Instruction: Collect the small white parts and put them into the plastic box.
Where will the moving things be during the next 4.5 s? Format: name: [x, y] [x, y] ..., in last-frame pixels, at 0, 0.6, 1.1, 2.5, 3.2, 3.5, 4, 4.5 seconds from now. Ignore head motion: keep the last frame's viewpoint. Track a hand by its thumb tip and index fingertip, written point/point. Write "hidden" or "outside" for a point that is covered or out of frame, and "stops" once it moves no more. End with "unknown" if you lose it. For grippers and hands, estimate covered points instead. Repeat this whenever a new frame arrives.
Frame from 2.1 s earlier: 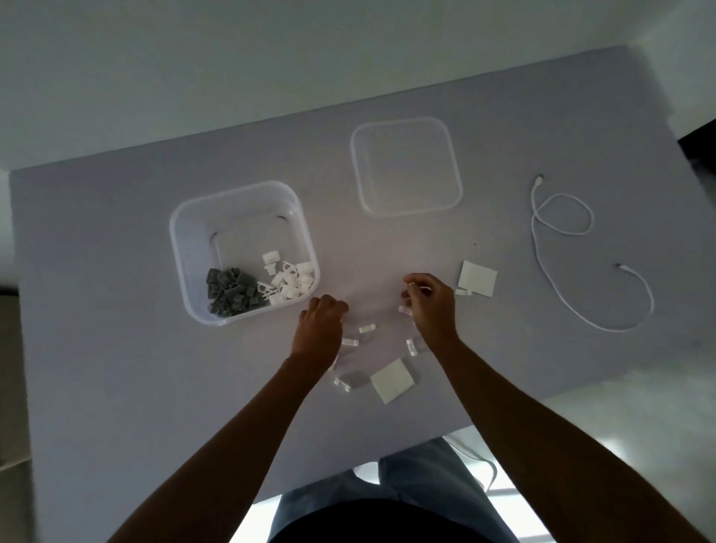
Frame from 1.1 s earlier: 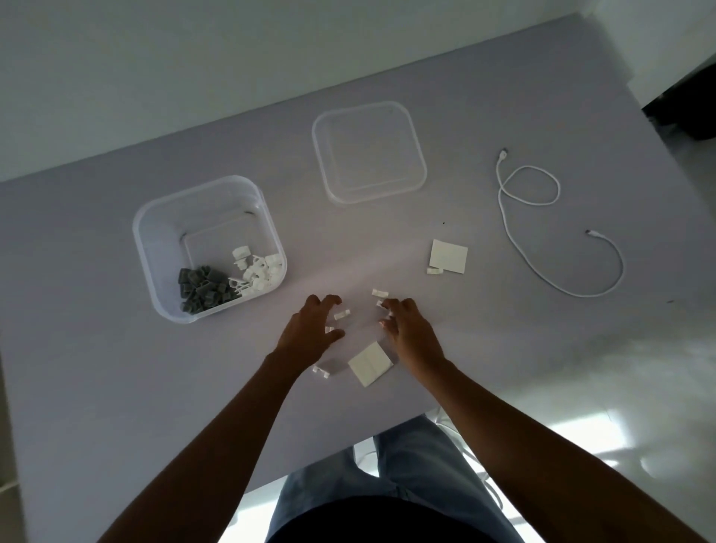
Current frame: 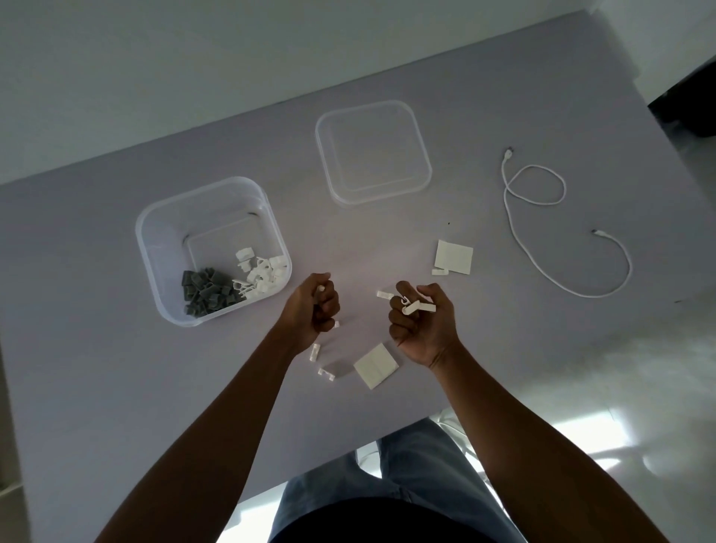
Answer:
clump of small white clips: [416, 305] [426, 307] [457, 285] [358, 329] [347, 344] [348, 361] [349, 387] [350, 381]
clump of small white clips: hidden hidden hidden [262, 337] [302, 335] [299, 339] [296, 344] [289, 346]
left hand: [333, 281]/[324, 299] [350, 289]/[362, 299] [397, 296]/[394, 288] [267, 304]/[270, 342] [298, 333]/[296, 333] [299, 337]/[290, 337] [301, 361]/[306, 331] [299, 354]/[296, 338]
right hand: [409, 293]/[409, 303] [417, 300]/[416, 304] [440, 275]/[441, 271] [353, 308]/[341, 323] [339, 340]/[341, 344] [347, 345]/[347, 343] [338, 401]/[339, 372] [345, 369]/[333, 371]

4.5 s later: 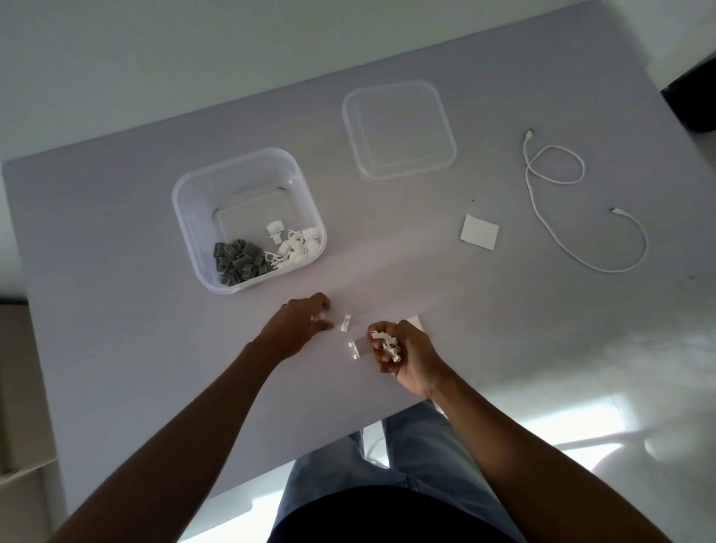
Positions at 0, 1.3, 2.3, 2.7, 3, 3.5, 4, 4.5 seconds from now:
clump of small white clips: [387, 345] [384, 334] [351, 306] [301, 216] [268, 203] [309, 188] [342, 175] [253, 173]
clump of small white clips: [320, 317] [308, 318] [254, 244] [233, 215] [237, 211] [243, 206] [247, 228] [250, 246]
left hand: [332, 323]/[327, 309] [310, 307]/[306, 316] [247, 235]/[242, 261] [228, 196]/[236, 221] [237, 198]/[234, 219] [236, 174]/[237, 214] [229, 204]/[226, 211] [193, 187]/[176, 179]
right hand: [383, 333]/[371, 335] [374, 305]/[370, 332] [338, 290]/[339, 299] [290, 206]/[277, 211] [252, 185]/[258, 205] [324, 153]/[330, 151] [332, 168]/[336, 172] [247, 170]/[250, 178]

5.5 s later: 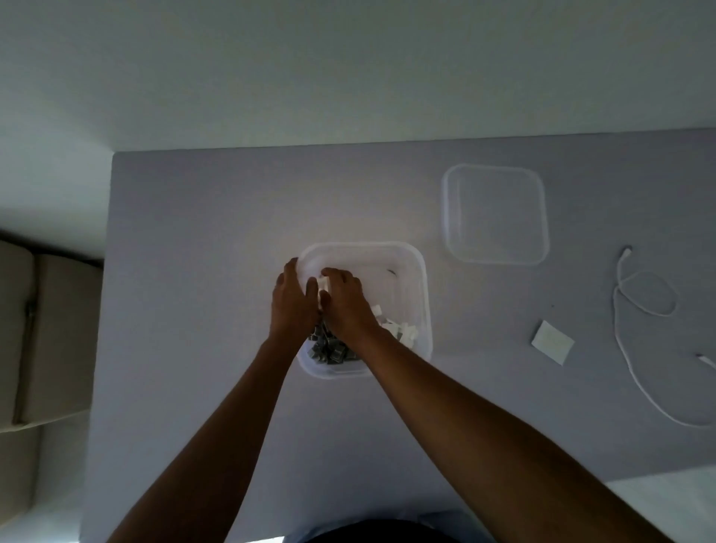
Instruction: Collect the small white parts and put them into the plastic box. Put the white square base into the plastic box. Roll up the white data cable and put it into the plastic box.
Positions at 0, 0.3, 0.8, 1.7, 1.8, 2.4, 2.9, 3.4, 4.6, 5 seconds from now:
white square base: [455, 431] [455, 431] [470, 436] [474, 405] [449, 365] [367, 292] stops
white square base: [553, 341] [553, 341] [538, 339] [496, 316] [471, 301] [399, 293] stops
white data cable: [620, 341] [620, 341] [620, 341] [620, 341] [620, 341] [620, 341] [620, 341] [614, 338] outside outside
clump of small white clips: [324, 286] [330, 288] [339, 292] stops
left hand: [312, 277]/[295, 259] [380, 288]/[364, 260] [473, 450]/[471, 401] [473, 387]/[471, 384] [435, 340]/[434, 338] [353, 278]/[359, 276] [445, 261]/[443, 254] [580, 298]/[578, 296] outside outside
right hand: [325, 291]/[328, 270] [428, 292]/[422, 279] [535, 361]/[546, 329] [508, 316]/[516, 332] [479, 299]/[484, 311] [404, 289]/[413, 286] [535, 264]/[526, 264] [653, 284]/[631, 268] outside outside

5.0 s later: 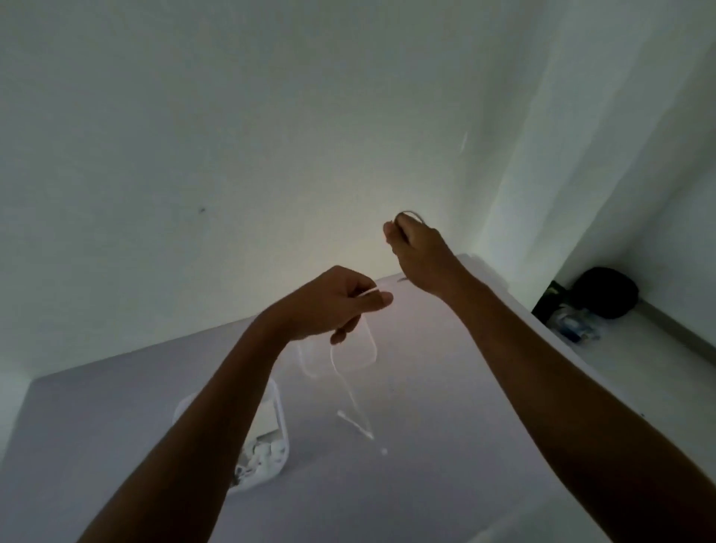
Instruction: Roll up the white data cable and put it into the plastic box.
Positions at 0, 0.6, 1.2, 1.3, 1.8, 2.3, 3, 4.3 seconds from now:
white data cable: [338, 364] [367, 230] [327, 203] [312, 192] [323, 200] [369, 202] [294, 226] [229, 380]
left hand: [389, 293]/[364, 313] [352, 202]/[329, 240] [319, 160]/[295, 212] [316, 164]/[304, 220] [302, 160]/[284, 205] [330, 235]/[311, 266] [286, 216]/[302, 209] [212, 385]/[216, 384]
right hand: [387, 227]/[395, 251] [407, 138]/[394, 168] [334, 166]/[355, 219] [346, 137]/[361, 183] [332, 181]/[351, 226] [391, 128]/[381, 152] [304, 197]/[333, 223] [228, 368]/[234, 368]

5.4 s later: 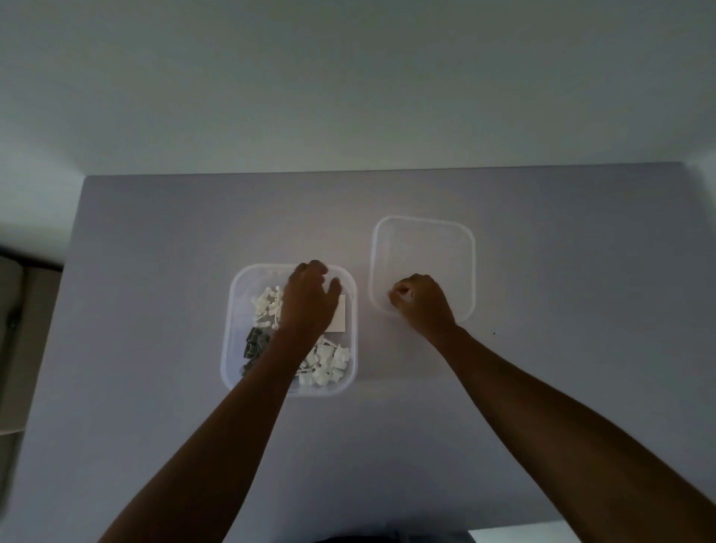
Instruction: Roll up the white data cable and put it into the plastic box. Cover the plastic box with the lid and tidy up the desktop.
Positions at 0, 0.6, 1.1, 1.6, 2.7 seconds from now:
clear plastic lid: [423, 266] [425, 277] [417, 262] [297, 324] [299, 317]
left hand: [340, 277]/[332, 271] [405, 279]/[379, 267] [368, 249]/[349, 237] [249, 317]/[235, 314] [251, 306]/[247, 314]
right hand: [401, 291]/[401, 286] [466, 294]/[487, 288] [466, 277]/[482, 273] [350, 326]/[365, 324] [347, 319]/[360, 318]

